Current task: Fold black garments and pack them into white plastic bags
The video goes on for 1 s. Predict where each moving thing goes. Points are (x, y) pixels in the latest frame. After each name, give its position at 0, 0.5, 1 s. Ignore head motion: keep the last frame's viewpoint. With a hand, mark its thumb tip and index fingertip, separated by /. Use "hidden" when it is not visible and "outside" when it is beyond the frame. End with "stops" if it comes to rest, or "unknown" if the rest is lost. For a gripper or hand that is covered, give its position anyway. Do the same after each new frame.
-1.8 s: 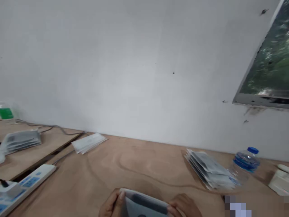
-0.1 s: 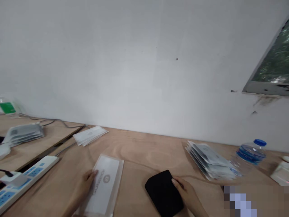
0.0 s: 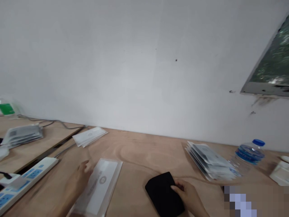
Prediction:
left hand: (97, 165)/(93, 167) (166, 206)/(166, 189) (130, 174)/(127, 172)

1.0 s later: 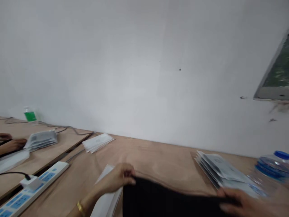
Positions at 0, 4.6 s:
black garment: (172, 204) (172, 180)
left hand: (136, 182)/(134, 180) (141, 155)/(138, 156)
right hand: (215, 192)/(216, 193) (211, 168)/(208, 168)

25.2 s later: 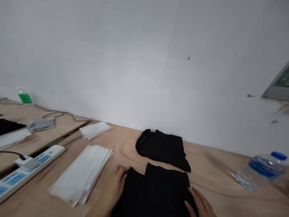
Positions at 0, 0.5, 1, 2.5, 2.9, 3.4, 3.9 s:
black garment: (156, 193) (155, 186) (158, 182) (158, 185) (159, 189) (156, 191) (161, 190)
left hand: (125, 175)/(128, 171) (136, 204)/(140, 179) (148, 160)/(147, 159) (159, 188)/(162, 169) (154, 182)/(155, 169) (145, 180)/(146, 172) (143, 185)/(149, 186)
right hand: (185, 203)/(185, 190) (167, 208)/(166, 185) (182, 167)/(181, 168) (167, 186)/(166, 170) (183, 188)/(178, 181) (185, 198)/(180, 189) (199, 204)/(185, 197)

